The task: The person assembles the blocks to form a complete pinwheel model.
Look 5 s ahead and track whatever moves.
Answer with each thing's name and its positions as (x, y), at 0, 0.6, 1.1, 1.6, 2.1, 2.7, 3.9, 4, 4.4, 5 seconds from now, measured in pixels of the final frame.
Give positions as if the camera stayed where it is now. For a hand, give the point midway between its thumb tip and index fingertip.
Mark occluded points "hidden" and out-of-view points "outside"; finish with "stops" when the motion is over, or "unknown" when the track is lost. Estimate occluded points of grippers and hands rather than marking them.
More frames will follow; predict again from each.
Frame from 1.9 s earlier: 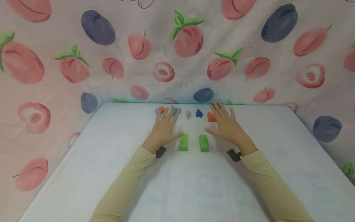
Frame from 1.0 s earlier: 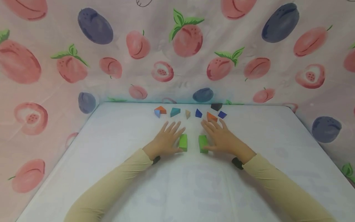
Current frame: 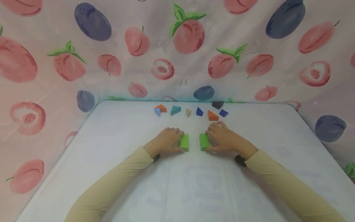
green rectangular block: (185, 142) (190, 148) (192, 149) stops
green rectangular block: (204, 142) (200, 135) (197, 134) (195, 133) stops
left hand: (185, 143) (190, 148) (189, 149) (190, 149) (191, 147) (190, 147) (188, 139) (189, 136) (192, 137) (192, 139)
right hand: (207, 141) (203, 135) (201, 133) (198, 134) (196, 132) (197, 132) (201, 129) (202, 126) (200, 118) (190, 113)

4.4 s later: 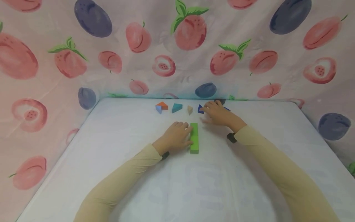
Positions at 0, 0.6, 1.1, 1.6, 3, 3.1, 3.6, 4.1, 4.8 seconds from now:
beige triangular block: (190, 110) (189, 110) (189, 111) (192, 114) (197, 116) (197, 116) (194, 119) stops
right hand: (202, 116) (192, 111) (191, 111) (195, 113) (200, 115) (200, 116) (196, 118) (198, 119) (194, 121)

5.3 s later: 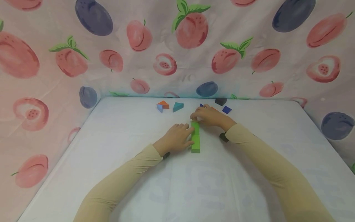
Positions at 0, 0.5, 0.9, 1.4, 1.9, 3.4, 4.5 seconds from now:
left hand: (195, 136) (195, 136) (195, 136) (195, 136) (195, 136) (195, 136) (195, 128)
right hand: (196, 122) (195, 119) (194, 119) (194, 121) (194, 121) (193, 121) (209, 113)

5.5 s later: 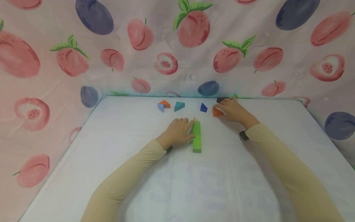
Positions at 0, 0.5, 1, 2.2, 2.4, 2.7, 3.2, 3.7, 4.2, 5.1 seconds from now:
orange trapezoid block: (217, 112) (212, 115) (206, 117) (201, 119) stops
right hand: (218, 112) (213, 114) (208, 115) (202, 119) (202, 120) (202, 120) (202, 121) (202, 121) (204, 119) (206, 108)

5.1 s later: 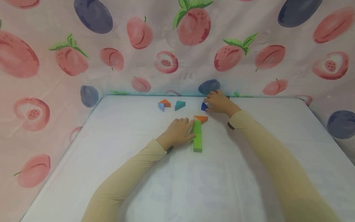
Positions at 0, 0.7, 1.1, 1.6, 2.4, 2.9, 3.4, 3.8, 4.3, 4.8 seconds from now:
dark blue triangular block: (204, 107) (202, 108) (201, 108) (201, 109) (197, 108) (197, 110) (199, 112) (199, 112) stops
right hand: (206, 107) (205, 109) (202, 109) (203, 110) (201, 106) (202, 110) (203, 113) (202, 110) (199, 113) (197, 114)

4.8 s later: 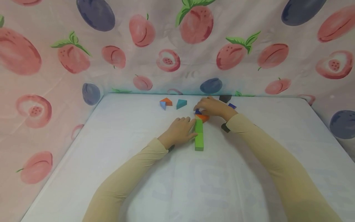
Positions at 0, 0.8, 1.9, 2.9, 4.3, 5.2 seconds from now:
dark brown trapezoid block: (225, 98) (225, 98) (225, 98) (225, 99) (200, 105) (193, 107)
right hand: (199, 113) (199, 114) (223, 105) (228, 99) (202, 103) (195, 106)

